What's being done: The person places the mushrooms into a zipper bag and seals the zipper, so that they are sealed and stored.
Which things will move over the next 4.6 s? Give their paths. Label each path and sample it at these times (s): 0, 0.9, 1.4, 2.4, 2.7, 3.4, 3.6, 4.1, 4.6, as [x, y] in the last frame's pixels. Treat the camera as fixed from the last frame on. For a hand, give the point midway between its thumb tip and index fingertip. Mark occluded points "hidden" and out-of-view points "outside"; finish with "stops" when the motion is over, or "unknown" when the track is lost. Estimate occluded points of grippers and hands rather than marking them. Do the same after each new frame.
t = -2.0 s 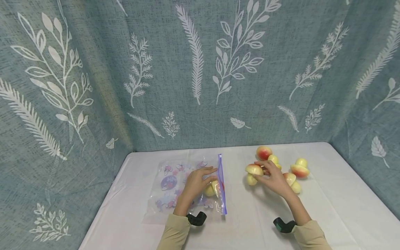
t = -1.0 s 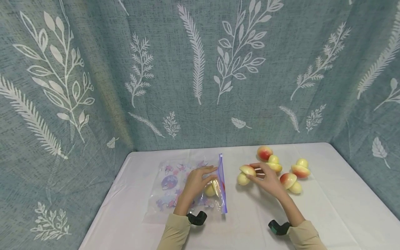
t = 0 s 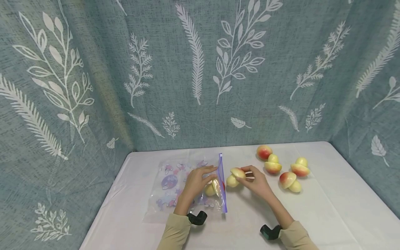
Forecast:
red and yellow toy mushroom: [236, 176] [229, 178] [228, 178] [224, 177] [223, 177] [222, 179] [221, 178] [220, 180] [219, 182]
right hand: [230, 173] [224, 174] [222, 174] [218, 173] stops

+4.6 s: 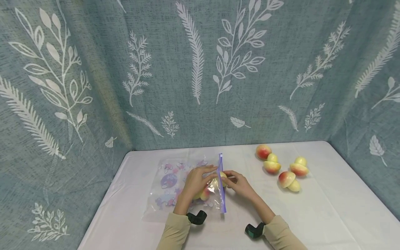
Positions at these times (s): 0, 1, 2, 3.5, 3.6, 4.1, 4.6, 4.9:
red and yellow toy mushroom: [219, 181] [217, 183] [214, 187] [212, 189] stops
right hand: [214, 174] [214, 174] [214, 175] [217, 175] [218, 174] [222, 172] [229, 168] [233, 167]

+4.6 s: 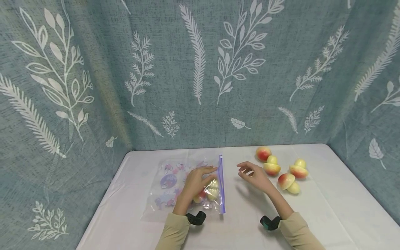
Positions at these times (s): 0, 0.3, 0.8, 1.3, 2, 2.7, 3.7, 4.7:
right hand: [229, 169] [233, 168] [239, 166] [246, 165] [253, 165] [261, 166] [271, 166] [273, 173]

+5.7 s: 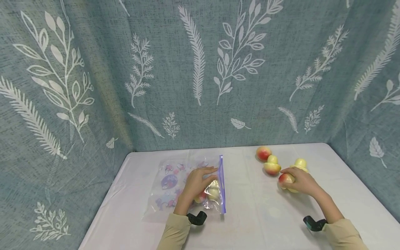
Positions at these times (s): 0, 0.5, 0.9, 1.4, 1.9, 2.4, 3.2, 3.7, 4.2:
red and yellow toy mushroom: [289, 183] [289, 182] [288, 181] [286, 180] [283, 179] [279, 176] [272, 174] [268, 173] [262, 171]
right hand: [270, 177] [271, 177] [271, 175] [270, 174] [267, 172] [265, 170] [258, 169] [255, 167] [250, 166]

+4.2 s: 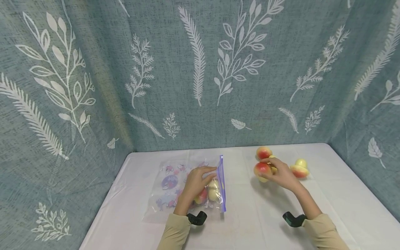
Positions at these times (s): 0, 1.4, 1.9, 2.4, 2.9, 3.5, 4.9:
red and yellow toy mushroom: [262, 172] [254, 170] [250, 169] [245, 170] [241, 172] [237, 172] [226, 176]
right hand: [250, 166] [243, 164] [239, 164] [235, 165] [231, 166] [227, 166] [217, 170]

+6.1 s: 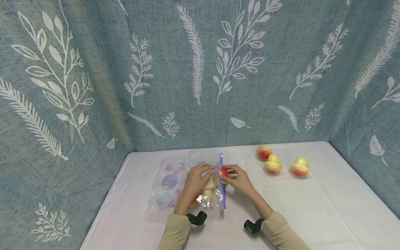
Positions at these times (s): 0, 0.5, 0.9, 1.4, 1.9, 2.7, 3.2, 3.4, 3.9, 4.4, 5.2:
red and yellow toy mushroom: [221, 174] [221, 175] [219, 175] [218, 176] [217, 177] [216, 178] [215, 183] stops
right hand: [214, 170] [214, 170] [215, 171] [215, 172] [214, 173] [213, 173] [214, 173] [214, 173] [217, 171] [223, 168] [236, 161]

